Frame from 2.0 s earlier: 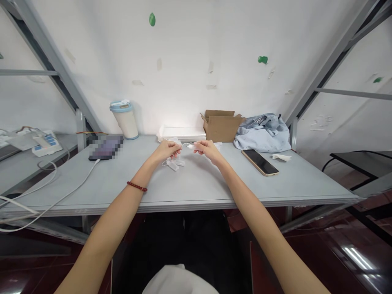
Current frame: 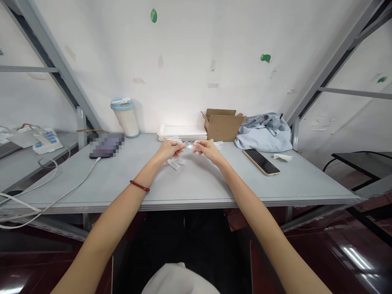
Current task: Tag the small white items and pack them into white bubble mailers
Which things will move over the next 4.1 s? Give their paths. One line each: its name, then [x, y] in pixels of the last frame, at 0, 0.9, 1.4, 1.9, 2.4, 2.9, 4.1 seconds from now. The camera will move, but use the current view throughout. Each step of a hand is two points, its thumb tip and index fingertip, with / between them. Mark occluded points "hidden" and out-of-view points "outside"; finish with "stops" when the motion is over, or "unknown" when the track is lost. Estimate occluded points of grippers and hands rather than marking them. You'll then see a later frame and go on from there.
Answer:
small white tag: [190, 147] [189, 150] [189, 147] [189, 149] [190, 149] [190, 149] [175, 151]
left hand: [187, 144]/[185, 149] [188, 148]/[186, 152] [186, 145]/[185, 149] [188, 149]/[184, 153] [189, 149]/[185, 153] [185, 145]/[183, 149] [170, 149]/[166, 150]
right hand: [193, 144]/[193, 147] [191, 147]/[191, 149] [192, 145]/[192, 148] [192, 146]/[192, 149] [192, 146]/[192, 150] [191, 146]/[192, 149] [195, 152]/[196, 146]

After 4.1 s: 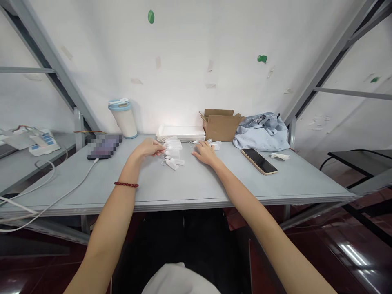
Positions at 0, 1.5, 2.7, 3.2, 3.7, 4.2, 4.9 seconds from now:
small white tag: [197, 149] [190, 146] [188, 147] [188, 147] [188, 148] [187, 151] [187, 152]
left hand: [168, 149]/[164, 151] [184, 156]/[181, 158] [185, 150]/[181, 153] [185, 150]/[181, 152] [185, 151]/[181, 154] [184, 155]/[181, 158] [185, 156]/[181, 158]
right hand: [193, 152]/[194, 146] [193, 140]/[194, 143] [192, 142]/[193, 145] [193, 143]/[193, 146] [193, 144]/[193, 147] [192, 146]/[191, 148] [190, 147]/[191, 150]

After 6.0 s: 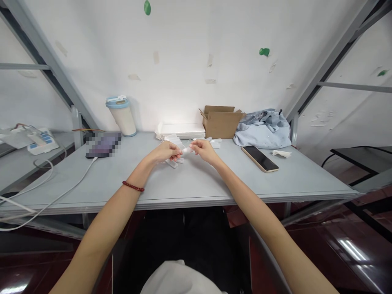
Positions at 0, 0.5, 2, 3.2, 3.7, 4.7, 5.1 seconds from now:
small white tag: [187, 150] [186, 149] [173, 147] hidden hidden hidden hidden
small white tag: hidden hidden [208, 145] [193, 146] stops
left hand: [186, 153]/[181, 156] [185, 151]/[181, 156] [162, 144]/[160, 147] [185, 147]/[183, 149] [183, 146]/[182, 149] stops
right hand: [190, 145]/[190, 148] [190, 145]/[190, 147] [213, 149]/[208, 145] [195, 143]/[194, 147] stops

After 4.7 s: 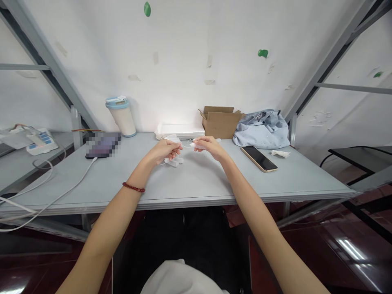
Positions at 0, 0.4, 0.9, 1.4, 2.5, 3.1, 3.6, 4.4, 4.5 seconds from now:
small white tag: [193, 145] [192, 145] [190, 147] [190, 146] [190, 147] [190, 145] [190, 147] [188, 151] [188, 152]
left hand: [182, 144]/[182, 150] [181, 144]/[182, 150] [186, 148]/[183, 153] [186, 147]/[184, 151] [186, 148]/[184, 152] [186, 147]/[184, 151] [187, 149]/[182, 154] [186, 152]/[182, 157] [186, 152]/[182, 157]

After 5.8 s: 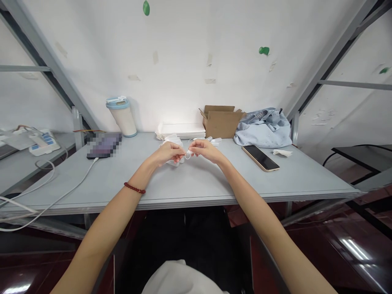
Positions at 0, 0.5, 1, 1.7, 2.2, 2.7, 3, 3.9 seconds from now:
small white tag: [188, 154] [189, 152] [184, 142] [175, 153] hidden hidden hidden hidden
small white tag: hidden hidden hidden [209, 144] [210, 144] [201, 146] [192, 147] [191, 148]
left hand: [187, 154]/[184, 157] [187, 149]/[184, 154] [177, 142]/[173, 147] [167, 151]/[163, 154] [166, 142]/[164, 149] [173, 143]/[170, 150] [181, 146]/[179, 150] [185, 149]/[180, 155]
right hand: [190, 150]/[190, 152] [190, 147]/[191, 150] [195, 140]/[197, 144] [213, 149]/[209, 144] [215, 148]/[212, 142] unknown

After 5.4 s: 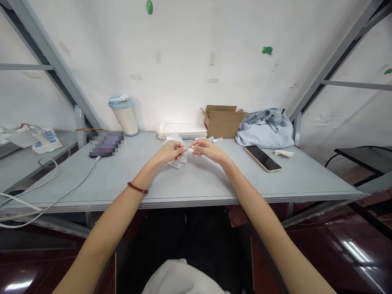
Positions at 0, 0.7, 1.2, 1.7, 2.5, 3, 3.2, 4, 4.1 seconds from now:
small white tag: [190, 150] [190, 149] [190, 150] [187, 146] [176, 151] hidden hidden hidden hidden
left hand: [189, 150]/[185, 154] [188, 146]/[186, 151] [189, 150]/[185, 153] [179, 142]/[174, 147] [167, 144]/[161, 150] [167, 142]/[162, 149] [168, 142]/[163, 149] [170, 141]/[165, 148] [171, 140]/[166, 147]
right hand: [191, 148]/[190, 150] [190, 148]/[190, 150] [190, 145]/[190, 150] [193, 139]/[195, 145] [212, 147]/[205, 141] [212, 146]/[208, 140] [215, 147]/[209, 141] [211, 145]/[205, 142] [208, 144]/[203, 141]

